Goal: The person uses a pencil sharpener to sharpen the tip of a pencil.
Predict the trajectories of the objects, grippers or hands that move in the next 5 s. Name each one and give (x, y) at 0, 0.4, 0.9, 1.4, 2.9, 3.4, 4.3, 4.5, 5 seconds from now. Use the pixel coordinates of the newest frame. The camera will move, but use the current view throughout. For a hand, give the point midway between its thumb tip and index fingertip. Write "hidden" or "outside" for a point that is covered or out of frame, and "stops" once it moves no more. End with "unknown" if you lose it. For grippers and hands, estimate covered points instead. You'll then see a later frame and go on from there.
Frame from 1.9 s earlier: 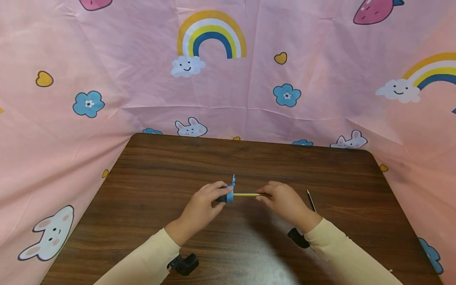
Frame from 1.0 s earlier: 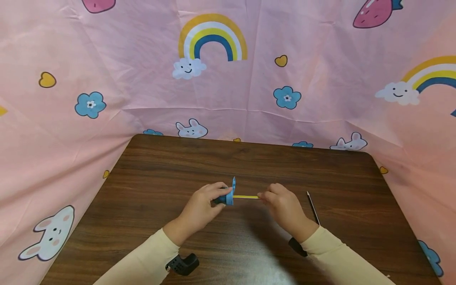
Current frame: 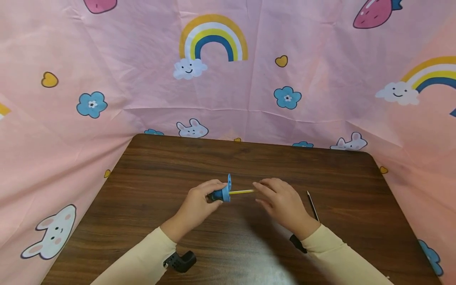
blue pencil sharpener with flip lid: (222, 193) (226, 195) (229, 198) (226, 193) (226, 193) (226, 196) (231, 197) stops
yellow pencil: (245, 192) (249, 195) (250, 203) (249, 194) (248, 194) (249, 195) (251, 202) stops
left hand: (218, 193) (221, 195) (223, 201) (221, 196) (220, 196) (221, 195) (224, 200) (223, 199) (223, 196)
right hand: (247, 193) (252, 192) (249, 207) (248, 195) (248, 196) (251, 192) (251, 207) (250, 202) (253, 200)

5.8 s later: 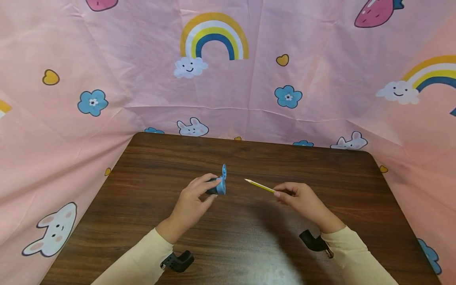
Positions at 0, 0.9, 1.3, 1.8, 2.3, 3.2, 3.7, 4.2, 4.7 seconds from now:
yellow pencil: (266, 188) (275, 185) (282, 184) (285, 189) (291, 201) (299, 208) stops
right hand: (266, 193) (275, 192) (281, 191) (283, 197) (284, 205) (291, 211) (291, 214) (291, 215) (295, 204)

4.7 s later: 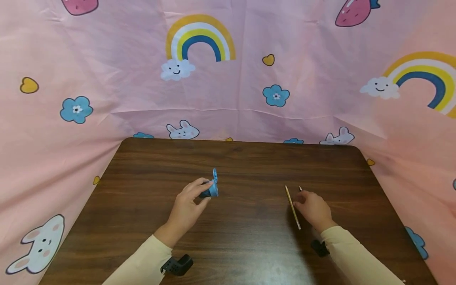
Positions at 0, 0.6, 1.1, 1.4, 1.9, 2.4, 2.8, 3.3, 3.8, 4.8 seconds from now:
black pencil: (301, 189) (301, 189) (308, 206) (308, 207) (306, 210) (309, 203) (306, 189) (295, 188) (288, 192) (269, 195)
right hand: (288, 201) (299, 202) (301, 204) (300, 204) (301, 207) (303, 199) (299, 191) (288, 188) (277, 189) (261, 189)

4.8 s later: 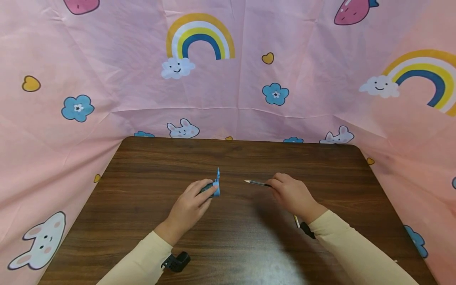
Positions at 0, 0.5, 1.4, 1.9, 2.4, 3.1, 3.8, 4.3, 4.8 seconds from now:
blue pencil sharpener with flip lid: (214, 188) (214, 189) (219, 189) (223, 193) (221, 193) stops
black pencil: (264, 184) (252, 189) (243, 190) (240, 193) (240, 192) (241, 189) (242, 195) (242, 195) (239, 190)
left hand: (208, 193) (209, 194) (213, 195) (217, 199) (216, 199) (210, 195) (213, 199) (214, 199) (211, 195)
right hand: (261, 187) (250, 191) (242, 190) (239, 194) (238, 193) (248, 187) (248, 197) (246, 198) (244, 189)

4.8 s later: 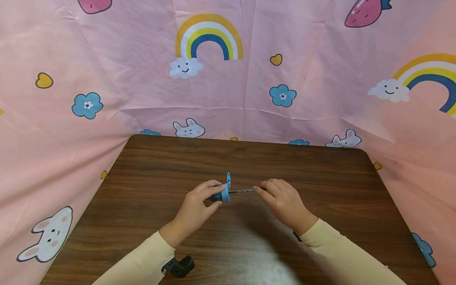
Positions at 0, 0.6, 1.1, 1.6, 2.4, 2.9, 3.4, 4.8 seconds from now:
right hand: (249, 190) (249, 198) (247, 195) (248, 185) (248, 199) (246, 196) (249, 186) (247, 186)

